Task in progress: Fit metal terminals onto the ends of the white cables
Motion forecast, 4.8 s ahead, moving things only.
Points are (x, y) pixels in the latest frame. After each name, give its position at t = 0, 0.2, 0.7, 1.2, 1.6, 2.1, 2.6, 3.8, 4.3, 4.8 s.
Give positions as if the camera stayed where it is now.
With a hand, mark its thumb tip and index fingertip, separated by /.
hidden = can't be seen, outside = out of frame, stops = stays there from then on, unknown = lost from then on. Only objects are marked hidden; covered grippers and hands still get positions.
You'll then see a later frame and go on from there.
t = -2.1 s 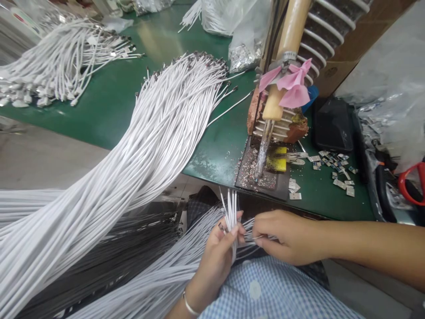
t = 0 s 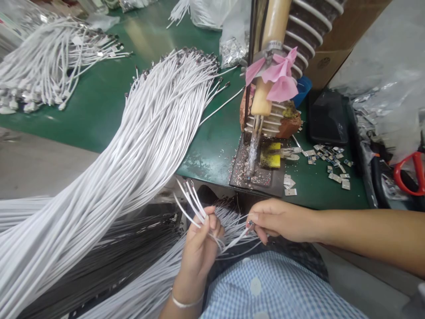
small bunch of white cables with metal connectors: (203, 218) (198, 223) (220, 228) (229, 227) (236, 232) (226, 228) (214, 206) (218, 184) (219, 190) (222, 205)
thin solder wire: hidden hidden hidden hidden hidden hidden (255, 211) (257, 193) (257, 200) hidden
left hand: (206, 218)/(212, 211) (200, 219)/(215, 215) (233, 234)/(241, 236) (234, 237)/(248, 242) (245, 245)/(255, 248) (233, 233)/(242, 239) (236, 216)/(234, 220) (241, 194)/(239, 198) (240, 200)/(238, 203) (238, 216)/(241, 221)
right hand: (249, 218)/(254, 234) (249, 219)/(258, 238) (248, 234)/(254, 238) (249, 224)/(255, 233) (249, 232)/(252, 234) (254, 239)/(256, 241) (268, 214)/(260, 221) (270, 196)/(267, 204) (269, 202)/(267, 210) (268, 226)/(264, 232)

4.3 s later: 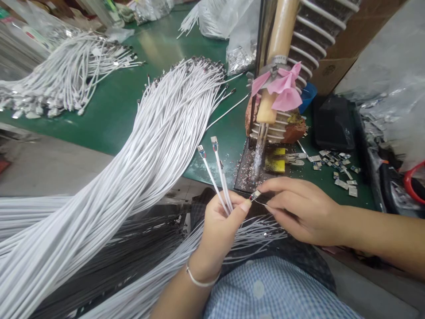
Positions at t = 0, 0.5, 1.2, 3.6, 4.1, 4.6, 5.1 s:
small bunch of white cables with metal connectors: (224, 193) (228, 208) (231, 223) hidden (235, 238) (235, 238) (249, 238)
thin solder wire: (262, 204) hidden hidden (254, 226) hidden hidden hidden
left hand: (245, 204)/(243, 206) (243, 219)/(246, 224) (235, 227)/(246, 234) unknown
right hand: (274, 206)/(272, 214) (273, 230)/(269, 236) (262, 245)/(260, 249) (259, 231)/(258, 237) (256, 235)/(263, 240) (259, 234)/(263, 242) (258, 235)/(264, 243)

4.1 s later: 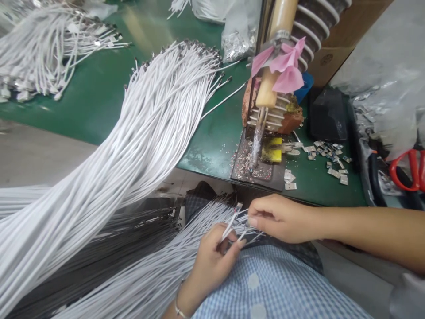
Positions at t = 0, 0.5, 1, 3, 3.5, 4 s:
small bunch of white cables with metal connectors: (230, 228) (230, 227) (244, 227) hidden hidden hidden
handful of white cables with metal connectors: hidden hidden hidden outside outside (35, 244)
left hand: (240, 242)/(234, 247) (238, 242)/(238, 246) (240, 239)/(252, 249) (34, 297)/outside outside (54, 265)/(12, 246)

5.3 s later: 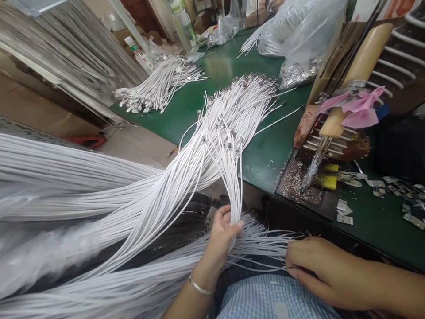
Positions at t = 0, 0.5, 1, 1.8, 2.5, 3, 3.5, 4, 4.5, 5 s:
handful of white cables with metal connectors: (233, 191) (235, 169) (246, 210) (264, 234) (267, 225) (266, 227) (273, 232) stops
left hand: (246, 222)/(236, 212) (257, 188)/(249, 185) (261, 229)/(263, 228) (272, 258)/(274, 265) (273, 243)/(275, 240) (273, 246)/(274, 249) (278, 249)/(277, 244) (284, 254)/(282, 247) (285, 256)/(282, 247) (281, 252)/(282, 243)
right hand: (297, 270)/(299, 280) (297, 267)/(298, 275) (296, 261)/(293, 265) (289, 228)/(296, 241) (295, 239)/(295, 245) (289, 242)/(299, 247) (291, 237)/(298, 245) (291, 238)/(296, 245) (291, 240)/(299, 246) (291, 240)/(296, 241)

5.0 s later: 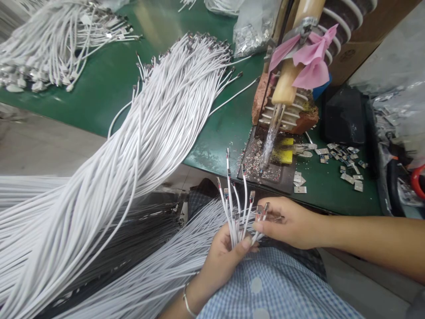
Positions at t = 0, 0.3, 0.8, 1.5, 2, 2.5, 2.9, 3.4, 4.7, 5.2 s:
handful of white cables with metal connectors: (239, 223) (237, 222) (236, 222) (231, 219) (234, 220) (234, 225) (234, 220) (202, 203) (209, 176) (208, 179)
left hand: (248, 241)/(249, 230) (244, 239)/(245, 230) (241, 237)/(244, 228) (238, 233)/(240, 232) (240, 236)/(241, 232) (254, 251)/(247, 241) (255, 236)/(250, 237) (224, 212)/(222, 216) (236, 186)/(231, 193) (233, 189)/(230, 196)
right hand: (253, 231)/(259, 229) (252, 231)/(261, 228) (253, 231)/(263, 229) (253, 229)/(266, 227) (249, 236)/(266, 229) (250, 237)/(266, 231) (250, 230)/(262, 230) (271, 253)/(260, 231) (279, 191)/(275, 195) (275, 195)/(270, 200)

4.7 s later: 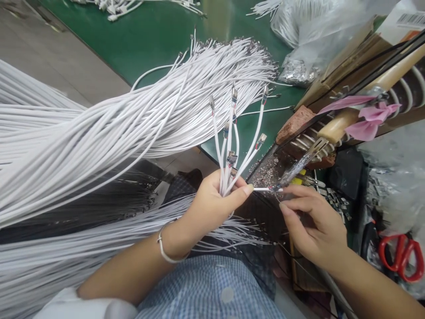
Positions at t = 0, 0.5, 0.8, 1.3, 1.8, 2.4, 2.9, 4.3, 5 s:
handful of white cables with metal connectors: (229, 168) (226, 171) (222, 175) (215, 210) (221, 226) (222, 230) (228, 230) stops
thin solder wire: (279, 200) (271, 202) (267, 208) hidden hidden hidden hidden hidden hidden
left hand: (251, 188)/(243, 193) (246, 190)/(240, 195) (241, 197)/(234, 200) (221, 231)/(227, 234) (222, 248)/(226, 254) (225, 247)/(229, 250) (237, 246)/(230, 253) (235, 245)/(236, 254) (235, 248)/(230, 248)
right hand: (286, 209)/(284, 211) (280, 211)/(277, 214) (279, 218)/(273, 218) (259, 252)/(256, 259) (245, 234)/(245, 235) (246, 239)/(244, 254) (243, 242)/(241, 244) (245, 241)/(260, 252) (244, 238)/(249, 247)

